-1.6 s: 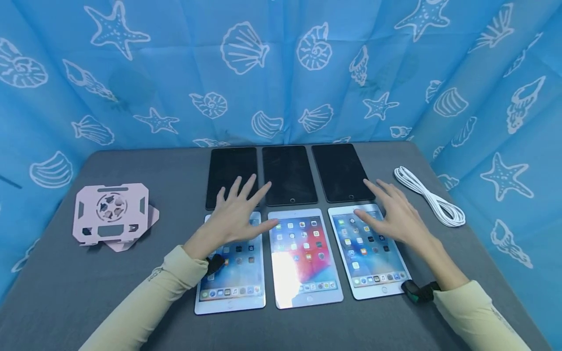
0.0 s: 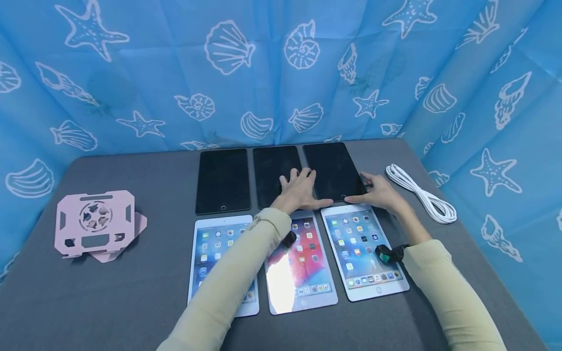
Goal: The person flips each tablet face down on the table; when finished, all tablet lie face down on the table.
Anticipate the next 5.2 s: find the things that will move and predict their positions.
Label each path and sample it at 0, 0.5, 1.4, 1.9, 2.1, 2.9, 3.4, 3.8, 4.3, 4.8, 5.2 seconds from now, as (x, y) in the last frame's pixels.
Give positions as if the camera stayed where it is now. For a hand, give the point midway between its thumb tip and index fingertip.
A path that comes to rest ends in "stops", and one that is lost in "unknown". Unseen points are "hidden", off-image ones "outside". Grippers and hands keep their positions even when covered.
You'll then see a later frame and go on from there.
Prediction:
dark gray tablet with black screen: (334, 171) (333, 171) (334, 170) (336, 166) (337, 165) (338, 160) (339, 159) (338, 159) (335, 160) (328, 161) (324, 160)
left hand: (329, 185) (327, 187) (328, 187) (327, 186) (327, 187) (333, 187) (341, 186) (343, 168) (345, 159) (337, 159) (332, 161)
right hand: (359, 184) (359, 187) (360, 185) (360, 179) (361, 179) (363, 170) (359, 167) (356, 168) (351, 175) (344, 182) (341, 186)

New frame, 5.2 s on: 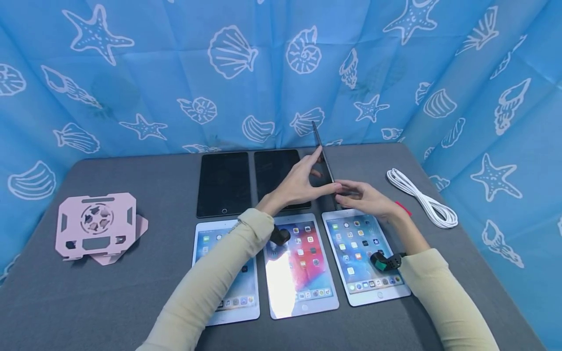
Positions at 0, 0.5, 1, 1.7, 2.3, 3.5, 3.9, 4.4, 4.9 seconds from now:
dark gray tablet with black screen: (325, 164) (319, 166) (318, 167) (327, 170) (332, 174) stops
left hand: (333, 165) (325, 168) (320, 174) (325, 180) (323, 185) (326, 190) stops
right hand: (342, 190) (338, 193) (341, 193) (352, 192) (355, 190) (357, 190) (358, 190) (358, 190) (349, 188)

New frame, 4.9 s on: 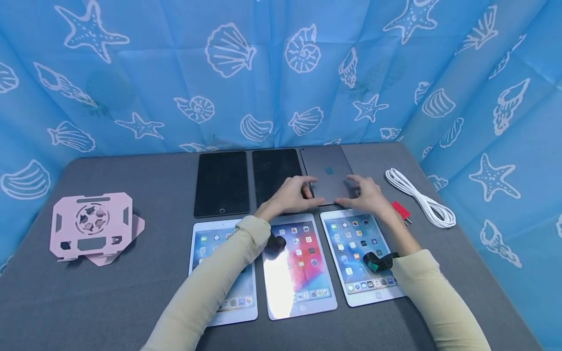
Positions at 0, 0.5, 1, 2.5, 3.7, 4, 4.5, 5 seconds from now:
left hand: (325, 189) (296, 180) (272, 187) (268, 194) (268, 193) (268, 193) (271, 193) (278, 194)
right hand: (347, 188) (326, 186) (314, 187) (306, 195) (306, 191) (306, 190) (307, 187) (311, 182)

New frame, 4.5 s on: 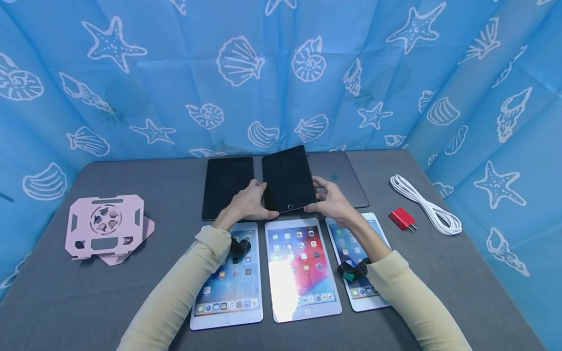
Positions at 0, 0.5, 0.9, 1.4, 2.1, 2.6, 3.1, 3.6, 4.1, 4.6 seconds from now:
dark gray tablet with black screen: (289, 178) (293, 176) (298, 175) (304, 174) (307, 171) (304, 170) (297, 171) (293, 172) (290, 173) (286, 174)
left hand: (277, 197) (283, 198) (289, 198) (298, 199) (306, 199) (305, 193) (304, 170) (300, 171) (294, 174) (284, 177)
right hand: (312, 192) (316, 187) (320, 184) (324, 181) (324, 179) (319, 179) (306, 184) (302, 197) (301, 202) (300, 204)

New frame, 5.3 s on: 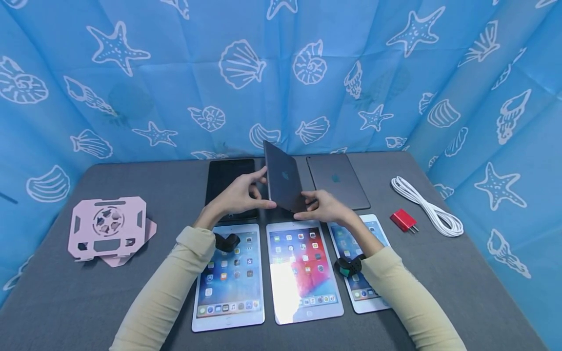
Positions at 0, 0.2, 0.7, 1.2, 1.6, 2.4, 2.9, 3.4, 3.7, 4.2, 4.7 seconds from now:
left hand: (276, 184) (275, 186) (273, 192) (272, 197) (272, 199) (274, 202) (274, 201) (272, 199) (251, 196) (217, 199) (216, 201)
right hand: (303, 204) (305, 203) (308, 203) (309, 204) (309, 204) (310, 203) (310, 203) (304, 202) (294, 200) (279, 199) (262, 201)

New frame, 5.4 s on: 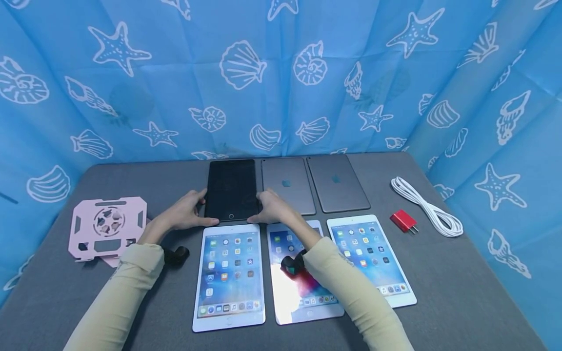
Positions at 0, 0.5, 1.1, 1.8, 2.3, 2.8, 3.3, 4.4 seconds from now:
dark gray tablet with black screen: (231, 189) (231, 189) (231, 189) (231, 189) (231, 189) (231, 188) (232, 185) (246, 179)
left hand: (217, 204) (217, 204) (218, 205) (218, 205) (218, 205) (217, 205) (221, 204) (243, 201)
right hand: (258, 207) (257, 206) (257, 206) (258, 205) (260, 203) (259, 201) (259, 195) (262, 185)

